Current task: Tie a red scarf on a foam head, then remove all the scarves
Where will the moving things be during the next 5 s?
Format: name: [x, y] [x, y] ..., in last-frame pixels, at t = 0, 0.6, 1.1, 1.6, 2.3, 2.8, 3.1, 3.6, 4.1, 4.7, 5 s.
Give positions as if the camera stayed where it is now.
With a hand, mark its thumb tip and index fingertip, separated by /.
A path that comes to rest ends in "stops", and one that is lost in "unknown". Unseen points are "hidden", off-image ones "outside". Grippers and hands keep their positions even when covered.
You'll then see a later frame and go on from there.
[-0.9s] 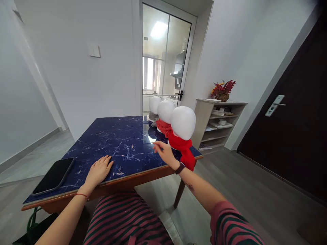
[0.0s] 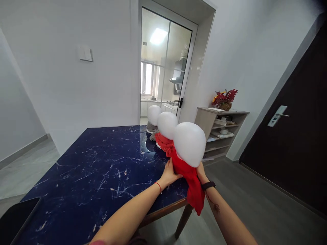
white foam head: [189, 147] [157, 140] [115, 134] stops
bright red scarf: [190, 176] [160, 181] [122, 165] [122, 163] [121, 165] [119, 163] [118, 162] [117, 159] [116, 159] [117, 160] [118, 155]
left hand: [183, 177]/[174, 157] [147, 164]/[143, 149] [109, 152]/[110, 145] [103, 155]/[99, 148] [113, 160]/[114, 158] [107, 158]/[105, 161] [107, 165]/[109, 158] [97, 155]/[98, 155] [96, 151]/[106, 154] [102, 158]/[100, 159] [95, 158]/[95, 154]
right hand: [196, 157]/[192, 156] [166, 153]/[164, 151] [128, 143]/[126, 143] [132, 146]/[133, 145] [120, 156]/[119, 155] [119, 161]/[119, 160] [117, 160]/[118, 160] [121, 157]/[122, 158] [119, 155]/[119, 156] [136, 146]/[134, 149] [144, 143]/[146, 143]

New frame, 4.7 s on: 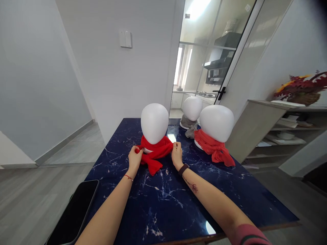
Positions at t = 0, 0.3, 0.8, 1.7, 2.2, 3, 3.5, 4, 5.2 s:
bright red scarf: [154, 153] [154, 148] [156, 148] [147, 141] [160, 144] [181, 148] [139, 105] hidden [135, 106]
left hand: [142, 150]/[141, 151] [136, 149]/[134, 145] [147, 152]/[144, 147] stops
right hand: [176, 143]/[173, 145] [184, 139]/[184, 139] [179, 142]/[179, 139] [154, 94]/[153, 94] unknown

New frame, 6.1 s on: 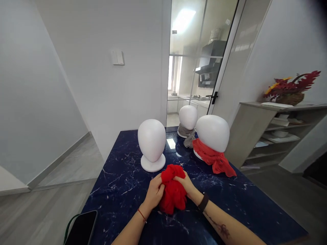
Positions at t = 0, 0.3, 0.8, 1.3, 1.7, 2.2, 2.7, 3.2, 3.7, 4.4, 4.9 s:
white foam head: [152, 143] [152, 143] [152, 143] [124, 126] [123, 127] stops
bright red scarf: [173, 189] [187, 173] [178, 172] [161, 149] [149, 139] [149, 139] [149, 139] [149, 139] [149, 139] [149, 139] hidden
white foam head: [212, 135] [212, 135] [212, 135] [212, 135] [212, 135] [212, 135] [212, 135] [212, 135] [213, 136] [163, 144] [155, 150]
coral red scarf: [214, 158] [214, 158] [214, 158] [214, 158] [214, 158] [214, 158] [214, 158] [211, 155] [210, 156] [168, 173] [159, 181]
left hand: [162, 182]/[170, 178] [152, 167]/[141, 159] [160, 159]/[149, 153] [130, 141]/[121, 136] [129, 139]/[121, 136] [129, 139]/[119, 137] [131, 147]/[121, 146] [158, 170]/[156, 161] [160, 173]/[160, 164] [161, 167]/[154, 156] [150, 172]/[145, 163]
right hand: [173, 175]/[173, 170] [191, 161]/[191, 158] [179, 182]/[176, 164] [161, 146]/[164, 140] [152, 151]/[156, 139] [174, 179]/[170, 169] [175, 171]/[173, 168] [219, 154]/[228, 152] [220, 153]/[221, 156] [177, 162]/[175, 158] [167, 171]/[165, 168]

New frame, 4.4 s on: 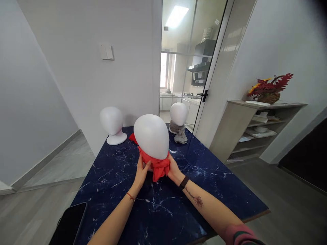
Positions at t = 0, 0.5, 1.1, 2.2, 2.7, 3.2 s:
white foam head: [152, 139] [144, 144] stops
coral red scarf: [157, 165] [148, 173] [149, 172] [148, 169] [138, 167] [154, 183]
left hand: [150, 159]/[143, 150] [139, 166]/[135, 157] [141, 175]/[142, 174] [133, 172]/[133, 165] [130, 172]/[128, 166] unknown
right hand: [165, 155]/[164, 152] [155, 164]/[154, 161] [158, 162]/[159, 160] [172, 150]/[170, 151] unknown

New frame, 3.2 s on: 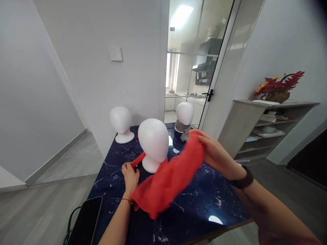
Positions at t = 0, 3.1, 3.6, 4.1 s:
white foam head: [153, 144] [114, 136] [113, 140] [113, 139]
coral red scarf: [169, 178] [149, 155] [149, 153] [148, 150]
right hand: [194, 135]/[191, 132] [149, 152]/[147, 141] [146, 168]/[144, 159] [165, 159]/[162, 154]

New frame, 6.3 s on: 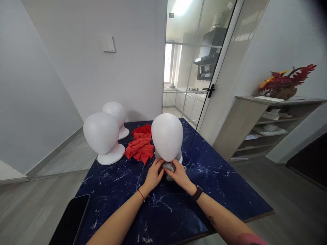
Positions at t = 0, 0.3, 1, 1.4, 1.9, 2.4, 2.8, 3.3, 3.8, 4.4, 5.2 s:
gray scarf: [169, 167] [171, 169] [170, 170] [169, 170] [169, 171] [170, 172] [170, 172] [170, 173] [169, 174] [174, 172] [178, 171]
left hand: [163, 168]/[167, 161] [162, 167]/[165, 163] [162, 170]/[163, 170] [162, 173]/[163, 170] [162, 172]/[162, 172] [166, 174]/[166, 177] [168, 174]/[168, 174] [162, 168]/[163, 170] unknown
right hand: [167, 169]/[167, 163] [175, 162]/[172, 164] [178, 165]/[174, 168] [179, 163]/[175, 166] [172, 166]/[176, 173] [174, 164]/[178, 172] [174, 164]/[178, 173] [175, 163]/[179, 172] [178, 161]/[184, 169] [187, 153]/[191, 160] [194, 148]/[192, 151]

